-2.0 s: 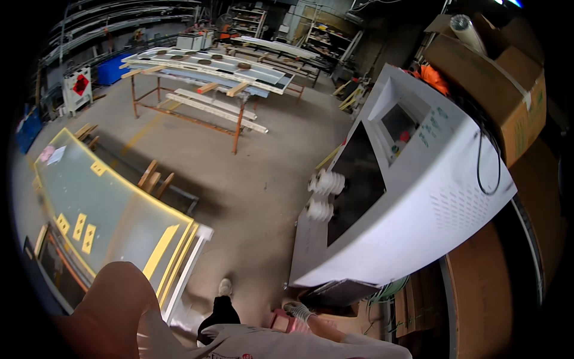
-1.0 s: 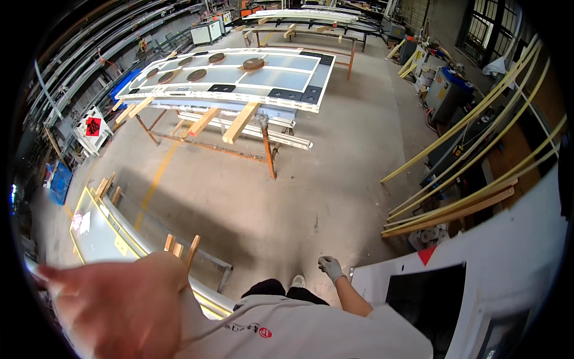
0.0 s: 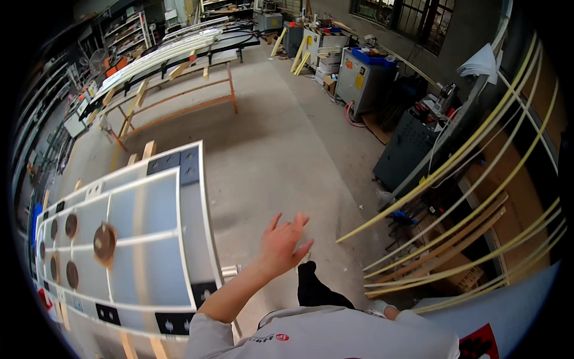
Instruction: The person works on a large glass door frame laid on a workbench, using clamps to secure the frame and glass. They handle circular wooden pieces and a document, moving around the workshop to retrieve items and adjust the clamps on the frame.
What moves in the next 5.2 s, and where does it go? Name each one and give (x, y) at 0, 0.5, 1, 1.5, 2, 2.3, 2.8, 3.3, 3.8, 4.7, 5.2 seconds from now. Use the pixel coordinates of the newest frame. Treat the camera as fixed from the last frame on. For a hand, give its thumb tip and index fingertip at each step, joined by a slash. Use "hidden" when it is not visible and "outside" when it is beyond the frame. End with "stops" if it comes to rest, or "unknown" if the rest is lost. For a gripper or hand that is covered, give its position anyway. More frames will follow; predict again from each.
left hand: (309, 247)/(304, 216) (256, 139)/(221, 116) (273, 69)/(267, 56) (280, 51)/(282, 45) (281, 39)/(281, 38) (278, 26)/(280, 22) (270, 22)/(269, 18) (248, 22)/(245, 22) (237, 24)/(233, 26) (214, 29)/(212, 29) (210, 33)/(209, 34)
right hand: (370, 299)/(371, 299) (306, 169)/(308, 171) (334, 141)/(338, 145) (317, 96)/(320, 99) (312, 62)/(314, 63) (317, 68)/(320, 71) (292, 41)/(293, 43) (260, 34)/(259, 37) (248, 31)/(245, 32) (248, 33)/(247, 35) (240, 30)/(239, 31)

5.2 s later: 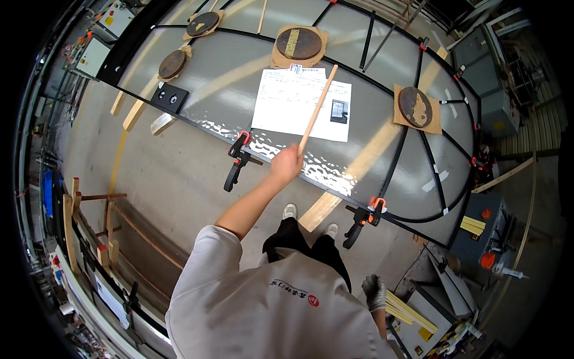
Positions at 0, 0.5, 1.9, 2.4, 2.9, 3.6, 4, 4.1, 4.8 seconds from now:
thin wooden stick: (317, 109) (363, 183) (372, 139) (351, 131) stops
white paper document: (302, 104) (302, 104) (314, 124) (311, 168) (368, 218) (434, 214) (394, 208) (455, 189) (288, 191)
left hand: (303, 157)/(295, 154) (326, 223)/(322, 225) (256, 132)/(264, 123) (252, 166)/(261, 161) (301, 204)/(306, 187) (323, 277)/(322, 265) (309, 283)/(307, 270) (296, 281)/(294, 268) (220, 251)/(218, 243)
right hand: (381, 277)/(374, 279) (348, 228)/(343, 222) (356, 192)/(373, 177) (382, 175)/(386, 168) (401, 210)/(404, 202) (432, 210)/(432, 207) (404, 208)/(405, 203) (394, 205)/(395, 200) (299, 188)/(308, 179)

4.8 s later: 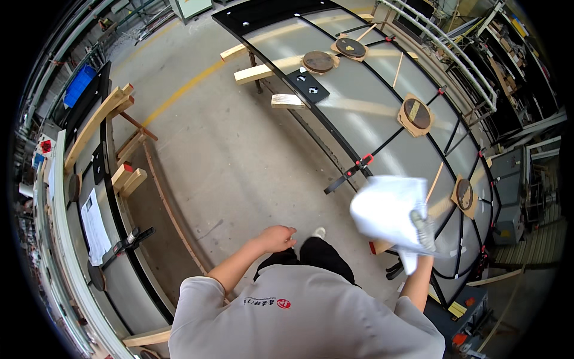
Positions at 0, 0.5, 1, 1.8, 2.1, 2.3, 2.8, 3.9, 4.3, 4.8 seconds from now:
white paper document: (391, 214) (367, 161) (359, 175) (361, 144) (355, 137) (356, 127) (369, 120) stops
plain brown disc on cardboard: (318, 62) (318, 62) (318, 62) (318, 63) (320, 61) (322, 57) (343, 119) (363, 342) (390, 355) (436, 348)
left hand: (294, 242)/(292, 235) (279, 175)/(276, 173) (297, 79)/(285, 77) (312, 64)/(309, 66) (312, 58)/(309, 59) (311, 56)/(309, 57) (332, 119)/(337, 123) (369, 305)/(367, 305) (407, 328)/(405, 328) (443, 308)/(440, 308)
right hand: (419, 211)/(416, 209) (397, 158)/(395, 160) (393, 170)/(393, 176) (379, 154)/(374, 161) (371, 149)/(373, 156) (371, 149)/(386, 154) (357, 147)/(348, 144) (350, 348)/(350, 344) outside/(379, 357) (432, 352)/(430, 349)

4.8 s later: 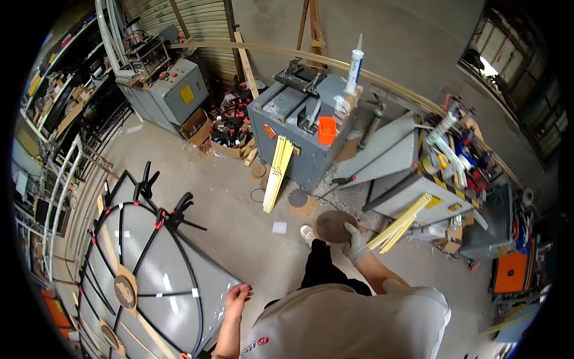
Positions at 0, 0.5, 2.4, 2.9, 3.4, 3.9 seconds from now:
plain brown disc on cardboard: (336, 227) (326, 88) hidden hidden hidden hidden
left hand: (247, 288)/(250, 287) (254, 233)/(260, 236) (215, 333)/(221, 331) (139, 312)/(144, 322) (134, 298)/(137, 302) (129, 304)/(127, 300)
right hand: (347, 222)/(344, 219) (330, 94)/(328, 96) (231, 244)/(233, 248) (219, 256)/(223, 255) (191, 288)/(196, 287) (196, 296)/(199, 295)

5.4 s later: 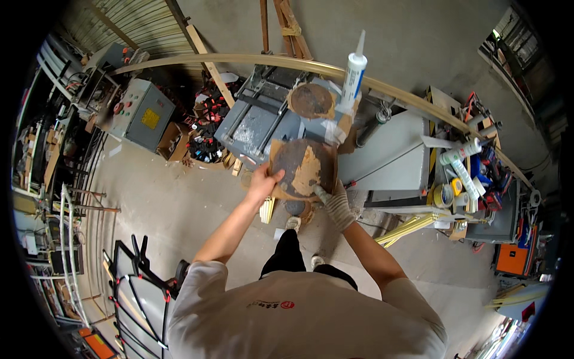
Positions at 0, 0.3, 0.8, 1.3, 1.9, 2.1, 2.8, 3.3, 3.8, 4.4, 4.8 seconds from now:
disc with torn paper patch on cardboard: (303, 168) (310, 105) (312, 102) (308, 100) (308, 100) (308, 100) (308, 100) hidden hidden hidden hidden
left hand: (284, 170)/(280, 165) (294, 98)/(287, 97) (301, 90)/(292, 85) (286, 106)/(279, 108) (272, 290)/(258, 289) (264, 323)/(253, 324) outside (233, 344)/(226, 345) (215, 329)/(210, 331) (185, 306)/(179, 305) (148, 266)/(144, 267)
right hand: (316, 187)/(323, 173) (311, 124)/(323, 120) (301, 123)/(307, 120) (300, 148)/(301, 140) (327, 243)/(326, 242) (276, 257)/(272, 251) (201, 288)/(203, 283) (181, 279)/(187, 272) (192, 270)/(194, 267) (191, 236)/(191, 225) (165, 223)/(168, 220)

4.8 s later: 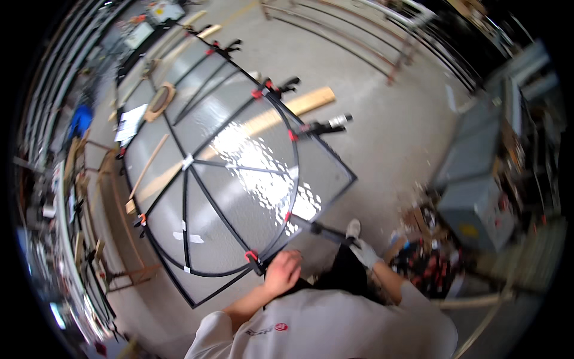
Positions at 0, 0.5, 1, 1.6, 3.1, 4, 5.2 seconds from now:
black and red clamp with white-taped handle: (321, 127) (321, 127) (321, 127) (337, 137) (320, 27) (263, 8) (219, 3)
pair of black strips: (203, 92) (203, 92) (203, 92) (203, 92) (203, 92) (209, 113) (164, 51)
left hand: (299, 268)/(301, 260) (361, 225)/(358, 215) (376, 164)/(372, 157) (355, 143)/(352, 152) (322, 40)/(329, 52) (207, 118)/(208, 122) (163, 61)/(162, 59)
right hand: (352, 245)/(354, 242) (369, 147)/(372, 133) (347, 126)/(339, 113) (354, 150)/(348, 153) (330, 45)/(326, 54) (276, 18)/(279, 26) (230, 9)/(235, 13)

